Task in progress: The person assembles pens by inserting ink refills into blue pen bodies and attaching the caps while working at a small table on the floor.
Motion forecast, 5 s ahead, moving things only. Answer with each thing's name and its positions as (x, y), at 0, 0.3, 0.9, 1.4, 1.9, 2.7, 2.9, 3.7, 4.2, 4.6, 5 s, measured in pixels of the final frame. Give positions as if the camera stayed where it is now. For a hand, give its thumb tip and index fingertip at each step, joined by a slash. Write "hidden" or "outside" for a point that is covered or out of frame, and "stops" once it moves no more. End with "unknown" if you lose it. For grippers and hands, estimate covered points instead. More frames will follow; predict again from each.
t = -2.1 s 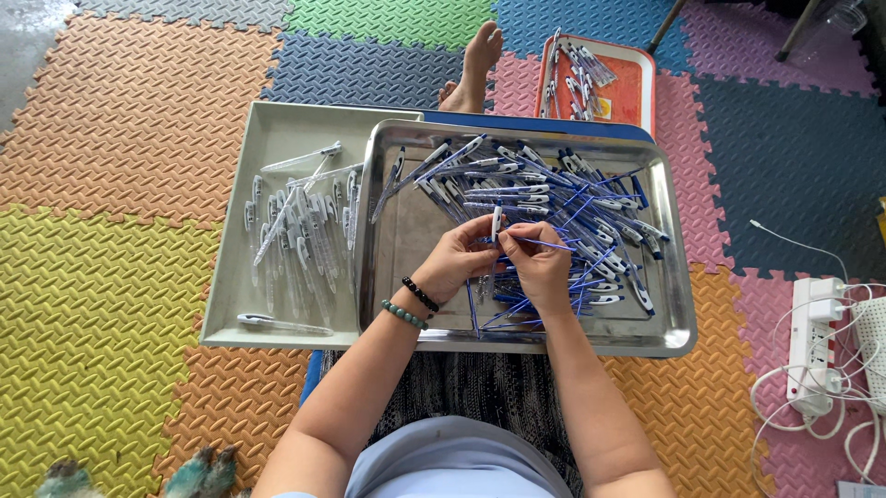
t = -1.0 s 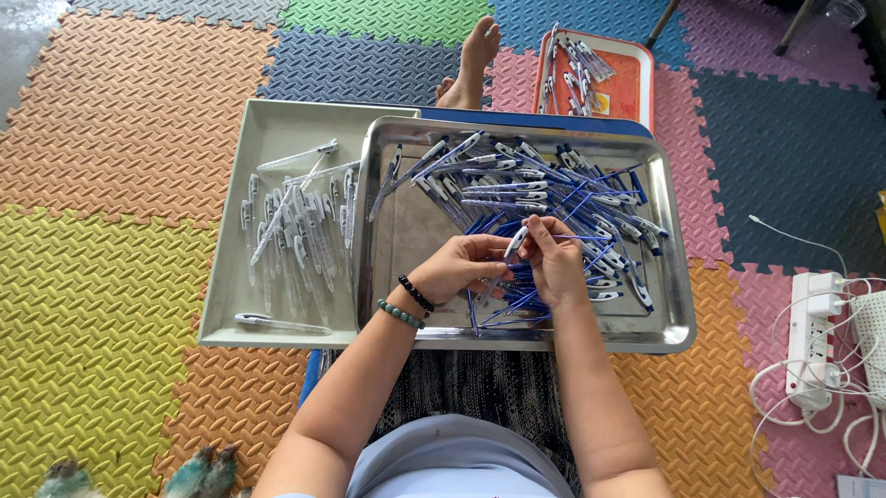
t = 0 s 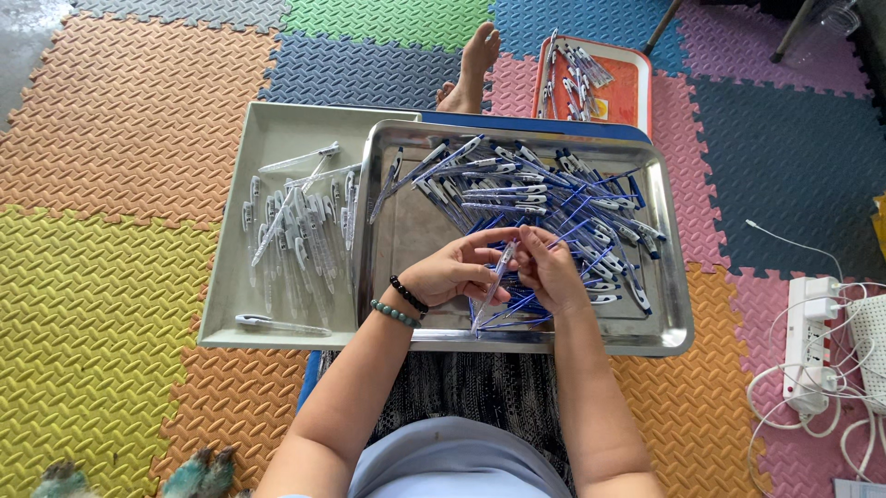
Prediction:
blue ink refill: (565, 239) (590, 237) (607, 239) (607, 240) (584, 226) (572, 238) (558, 237) (537, 254) (538, 257) (565, 252) (570, 248)
clear pen with white clip: (494, 281) (486, 305) (469, 267) (435, 247) hidden hidden hidden hidden hidden hidden hidden
clear pen with white clip: (386, 185) (386, 185) (386, 185) (386, 185) (386, 185) (413, 181) (483, 229) (491, 251) (491, 253) (496, 258) (503, 272)
left hand: (495, 281)/(517, 230) (494, 298)/(528, 260) (482, 250)/(499, 233) (460, 236)/(475, 235) (322, 203)/(302, 183) (419, 185)/(425, 174) (486, 230)/(490, 214) (499, 252)/(493, 221) (499, 253)/(492, 222) (501, 263)/(505, 237) (508, 281)/(516, 255)
right hand: (525, 223)/(512, 235) (566, 212)/(551, 222) (586, 210)/(570, 219) (572, 208)/(567, 213) (558, 217)/(573, 205) (532, 221)/(541, 221) (522, 226)/(530, 228) (497, 242)/(513, 246) (494, 241)/(511, 247) (526, 231)/(535, 223) (523, 227)/(519, 236)

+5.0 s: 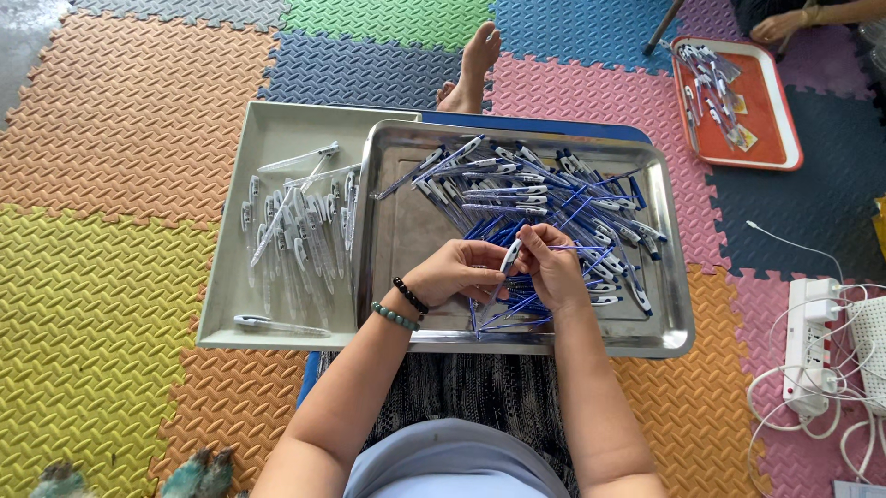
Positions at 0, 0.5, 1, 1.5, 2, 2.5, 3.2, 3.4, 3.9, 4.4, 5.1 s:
blue ink refill: (570, 248) (569, 248) (575, 251) (587, 250) (567, 247) (610, 254) (609, 252) (611, 248) (593, 244) (588, 222) (555, 248)
clear pen with white clip: (503, 273) (502, 271) (502, 275) (484, 281) (482, 290) (464, 289) (445, 259) hidden hidden hidden hidden
clear pen with white clip: (411, 173) (411, 173) (411, 173) (411, 173) (411, 173) (411, 173) (411, 173) (411, 173) (411, 173) (399, 175) (495, 250)
left hand: (507, 282)/(516, 255) (505, 280)/(515, 255) (504, 282)/(515, 260) (489, 271)/(506, 234) (486, 280)/(510, 229) (478, 268)/(497, 258) (462, 262)/(473, 254) (377, 220)/(387, 175) (384, 187)/(384, 157) (393, 189)/(398, 173) (497, 248)/(502, 217)
right hand: (523, 227)/(519, 236) (524, 226)/(515, 232) (533, 223)/(518, 222) (556, 214)/(543, 214) (523, 227)/(514, 234) (594, 212)/(577, 217) (572, 212)/(571, 208) (567, 213)/(582, 209) (569, 221)/(580, 202) (553, 218)/(554, 220) (514, 232)/(525, 235)

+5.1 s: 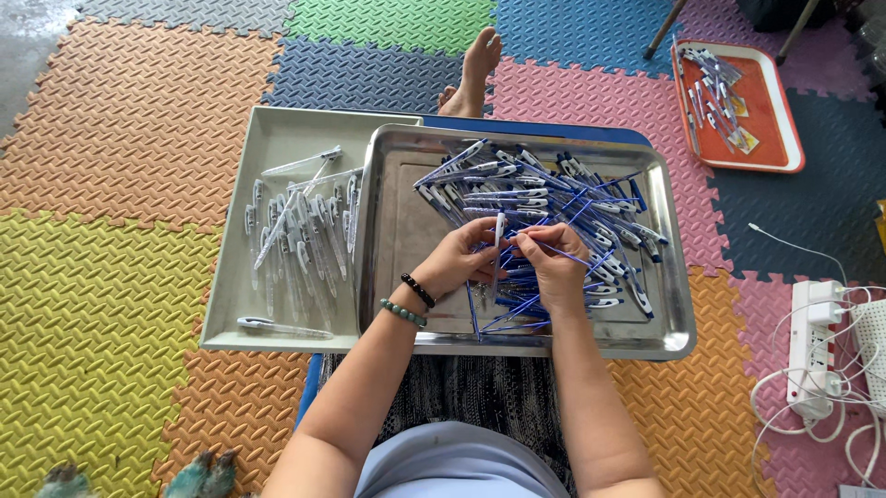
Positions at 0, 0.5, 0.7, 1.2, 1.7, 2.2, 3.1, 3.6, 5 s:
blue ink refill: (556, 250) (544, 264) (543, 264) (539, 263) (540, 263) (571, 251) (600, 254) (577, 247) (567, 250)
clear pen with white clip: (497, 252) (495, 256) (494, 256) (495, 257) (495, 256) (503, 268) (492, 297) (483, 279) (444, 224)
left hand: (499, 250)/(504, 219) (497, 251)/(504, 219) (495, 251)/(502, 220) (495, 252)/(501, 219) (497, 251)/(502, 222) (508, 270)/(519, 253) (500, 293)/(522, 264) (488, 267)/(508, 228) (469, 224)/(483, 232)
right hand: (515, 235)/(527, 238) (504, 246)/(518, 249) (501, 247)/(514, 250) (500, 248)/(510, 249) (501, 247)/(511, 251) (531, 224)/(525, 234) (576, 216)/(562, 212) (543, 218)/(535, 229) (518, 231)/(513, 224)

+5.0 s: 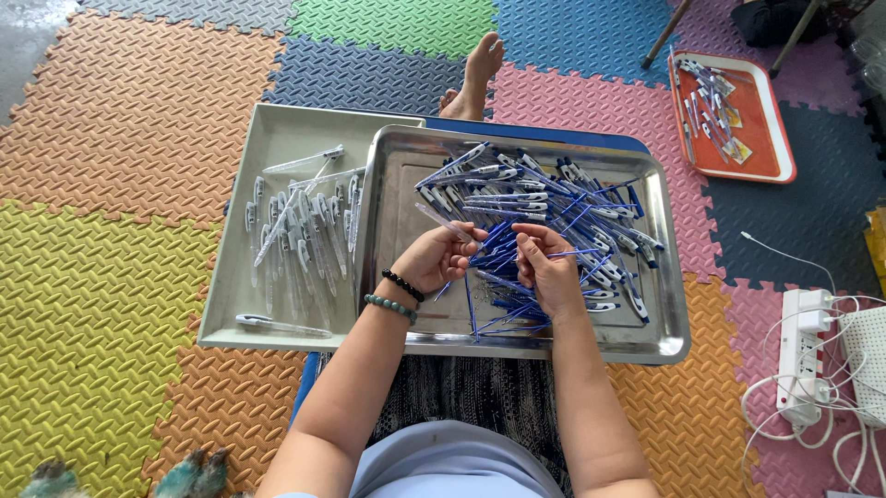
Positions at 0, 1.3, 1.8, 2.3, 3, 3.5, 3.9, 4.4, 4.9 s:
blue ink refill: (568, 253) (612, 227) (567, 233) (550, 241) (543, 247) (561, 247) (570, 248) stops
clear pen with white clip: hidden hidden (479, 242) (496, 248) (497, 251) (499, 257) (508, 271) stops
left hand: (470, 225)/(484, 233) (508, 281)/(515, 285) (488, 242)/(498, 229) (501, 251)/(505, 232) (505, 253)/(502, 234) (507, 259)/(507, 242) (513, 283)/(518, 265) stops
right hand: (520, 233)/(514, 226) (592, 222)/(592, 221) (536, 226)/(546, 227) (517, 237)/(531, 236) (506, 238)/(521, 243) (526, 236)/(536, 233) (530, 229)/(525, 236) stops

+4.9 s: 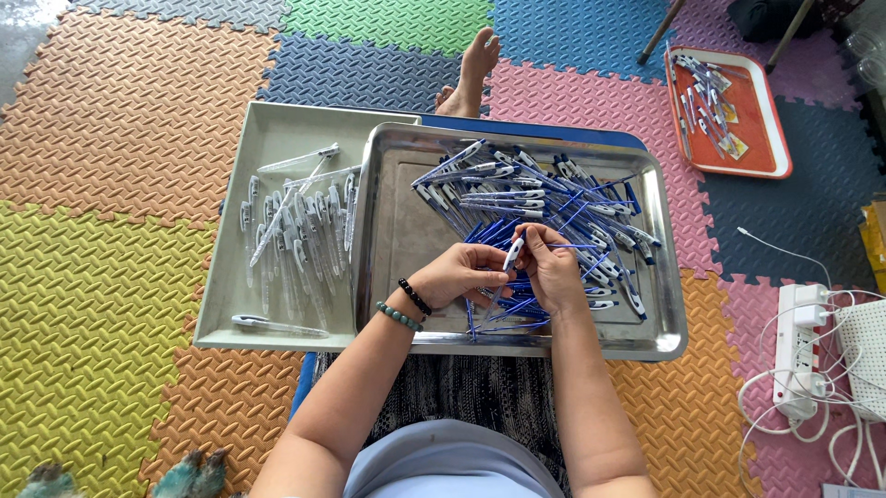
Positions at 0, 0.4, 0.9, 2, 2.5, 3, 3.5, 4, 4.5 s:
blue ink refill: (566, 246) (563, 246) (566, 246) (569, 247) (576, 247) (566, 246) (595, 248) (580, 250) (568, 247)
clear pen with white clip: (504, 271) (503, 272) (501, 281) (500, 282) (489, 286) (484, 290) (474, 295) (461, 293) hidden
left hand: (510, 282)/(516, 262) (509, 283)/(516, 263) (510, 294)/(514, 275) (506, 294)/(512, 276) (495, 281)/(506, 241) (491, 284)/(513, 246) (492, 275)/(508, 256) (497, 275)/(499, 267) (321, 216)/(327, 183)
right hand: (529, 227)/(516, 229) (527, 230)/(516, 235) (529, 226)/(517, 233) (533, 227)/(517, 227) (544, 219)/(535, 219) (526, 222)/(530, 231) (558, 216)/(577, 219) (551, 217)/(568, 218) (539, 227)/(544, 221)

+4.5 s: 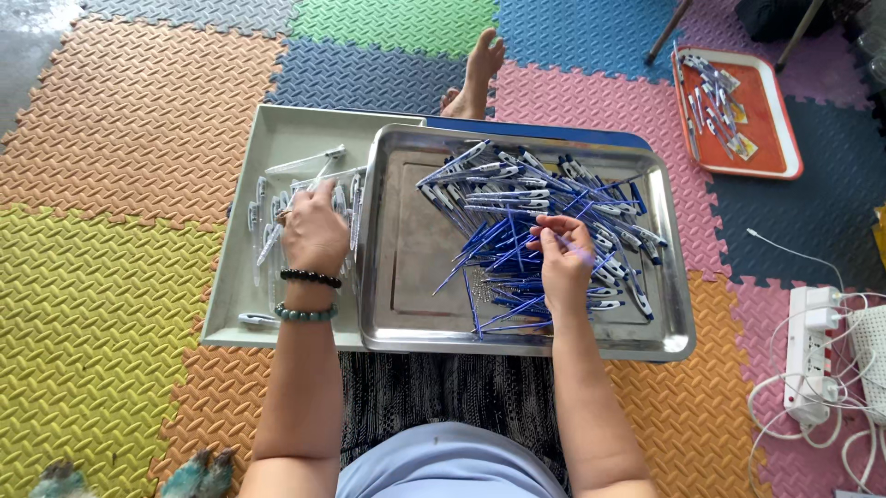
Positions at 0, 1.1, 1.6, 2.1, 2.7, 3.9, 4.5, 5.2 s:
blue ink refill: (573, 248) (557, 228) (552, 228) (549, 228) (534, 242) (552, 252) (533, 261) (551, 265)
clear pen with white clip: hidden (406, 195) (426, 192) (486, 247) stops
left hand: (327, 217)/(333, 185) (415, 217)/(409, 203) (445, 214)/(449, 200) (493, 248)/(492, 219) (498, 256)/(493, 228) stops
right hand: (545, 228)/(550, 222) (520, 233)/(525, 229) (520, 231)/(523, 230) (520, 229)/(524, 229) (501, 238)/(511, 237) (515, 231)/(526, 236) (498, 241)/(511, 248) (509, 238)/(521, 248)

